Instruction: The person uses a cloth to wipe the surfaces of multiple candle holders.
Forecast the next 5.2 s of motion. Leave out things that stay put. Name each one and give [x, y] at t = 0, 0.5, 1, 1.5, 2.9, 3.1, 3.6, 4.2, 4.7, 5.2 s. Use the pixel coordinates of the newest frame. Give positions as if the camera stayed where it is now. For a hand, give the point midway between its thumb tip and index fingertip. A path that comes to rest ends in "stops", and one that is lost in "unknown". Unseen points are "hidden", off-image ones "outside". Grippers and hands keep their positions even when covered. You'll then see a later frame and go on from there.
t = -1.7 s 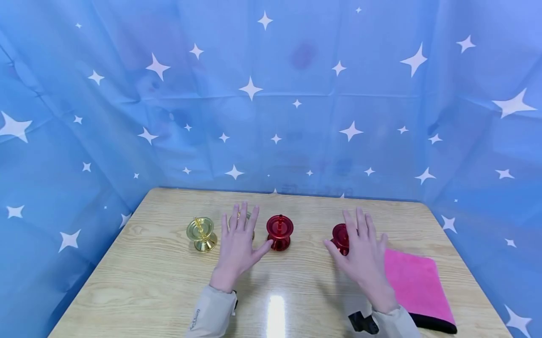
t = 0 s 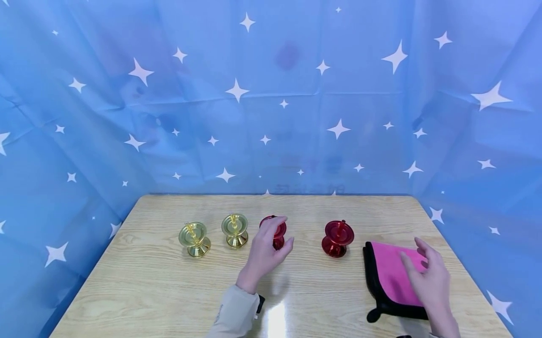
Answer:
red candle holder: [338, 238] [338, 238] [338, 238] [338, 238] [337, 237] [336, 237] [329, 235] [326, 235] [322, 236] [320, 237]
left hand: [296, 229] [311, 233] [321, 241] [332, 243] [347, 239] [346, 239] [340, 237] [334, 239] [330, 240] [328, 241]
right hand: [416, 246] [440, 253] [451, 260] [448, 267] [440, 276] [441, 277] [433, 278] [433, 272] [432, 265] [422, 256]

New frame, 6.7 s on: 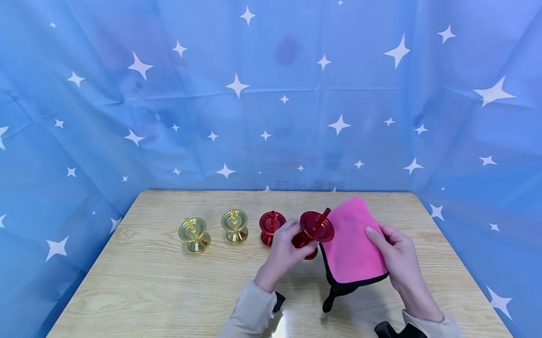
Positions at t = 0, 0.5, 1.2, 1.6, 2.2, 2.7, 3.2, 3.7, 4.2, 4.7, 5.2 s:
red candle holder: [313, 232] [317, 231] [321, 222] [323, 224] [324, 223] [322, 223] [323, 221] [323, 222] [322, 221] stops
pink cloth with black trim: [353, 245] [348, 249] [341, 241] [337, 240] [344, 235] [338, 238] [338, 237] [343, 232] [341, 234] stops
left hand: [322, 238] [325, 236] [328, 229] [328, 228] [331, 228] [327, 229] [328, 228] [330, 228] [329, 227] [328, 227] [324, 224]
right hand: [372, 227] [360, 223] [349, 227] [347, 226] [356, 214] [347, 223] [351, 219] [357, 213] [353, 216] [352, 218] unknown

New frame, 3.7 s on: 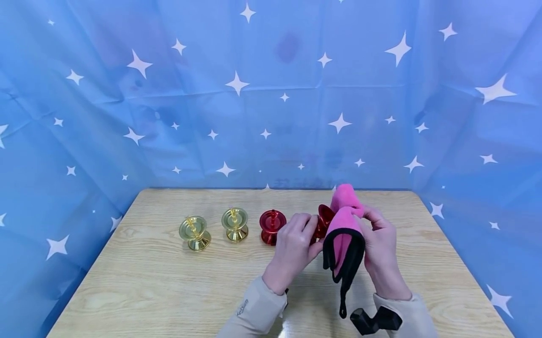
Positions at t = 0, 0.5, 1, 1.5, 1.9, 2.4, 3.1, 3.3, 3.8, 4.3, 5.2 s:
red candle holder: [324, 221] [322, 220] [321, 220] [319, 220] [316, 220] [316, 223] [313, 226] [314, 231] [312, 225] [307, 217] [311, 229]
pink cloth with black trim: [344, 231] [341, 233] [340, 235] [340, 235] [340, 234] [339, 228] [338, 230] [335, 223] [334, 233] [341, 244] [341, 236]
left hand: [331, 227] [330, 226] [328, 226] [325, 223] [323, 223] [324, 226] [324, 231] [324, 236] [321, 229] [313, 220] [319, 232]

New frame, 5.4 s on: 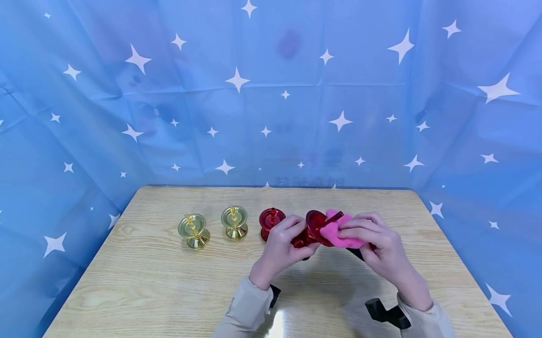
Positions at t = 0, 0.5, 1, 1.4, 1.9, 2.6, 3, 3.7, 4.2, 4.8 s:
red candle holder: [312, 231] [314, 228] [310, 223] [311, 224] [311, 219] [319, 222] [324, 220] [326, 219] [324, 217] [312, 206]
pink cloth with black trim: [344, 235] [352, 222] [338, 233] [338, 235] [318, 260] [320, 260] [322, 255] [325, 253] [327, 243] [328, 255]
left hand: [322, 236] [321, 235] [320, 228] [320, 230] [321, 222] [320, 226] [316, 228] [319, 225] [316, 223] [312, 218]
right hand: [361, 237] [364, 219] [347, 232] [346, 232] [335, 231] [341, 231] [347, 229] [349, 227] [343, 216] [330, 233]

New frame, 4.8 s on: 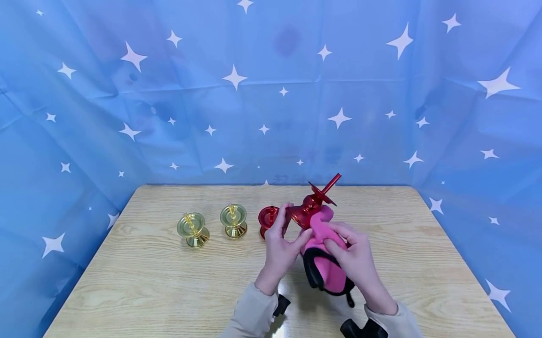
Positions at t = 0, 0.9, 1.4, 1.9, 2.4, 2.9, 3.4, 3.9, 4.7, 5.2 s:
red candle holder: [311, 205] [314, 206] [314, 205] [319, 207] [320, 208] [311, 203] [313, 205] [318, 210] [324, 203] [314, 205]
pink cloth with black trim: [327, 253] [332, 248] [331, 250] [327, 240] [324, 242] [328, 247] [325, 247] [327, 245] [329, 239] [325, 239]
right hand: [329, 231] [333, 225] [335, 230] [327, 235] [334, 222] [337, 230] [332, 224] [341, 218] [322, 229] [317, 232]

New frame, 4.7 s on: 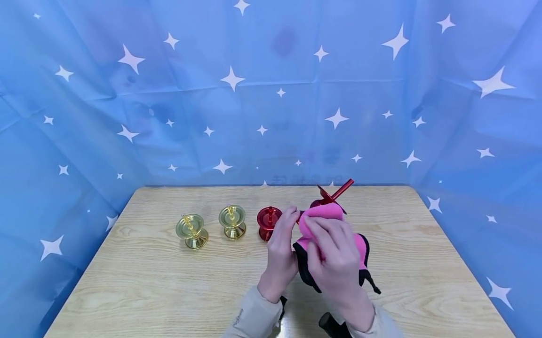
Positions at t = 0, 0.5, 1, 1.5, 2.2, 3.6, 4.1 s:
red candle holder: [322, 203] [311, 205] [308, 207] [320, 216] [315, 211] [306, 217] [305, 215]
pink cloth with black trim: [326, 238] [322, 238] [324, 248] [322, 251] [324, 256] [323, 258] [330, 261]
right hand: [319, 228] [314, 231] [334, 226] [341, 218] [338, 225] [328, 235] [343, 238]

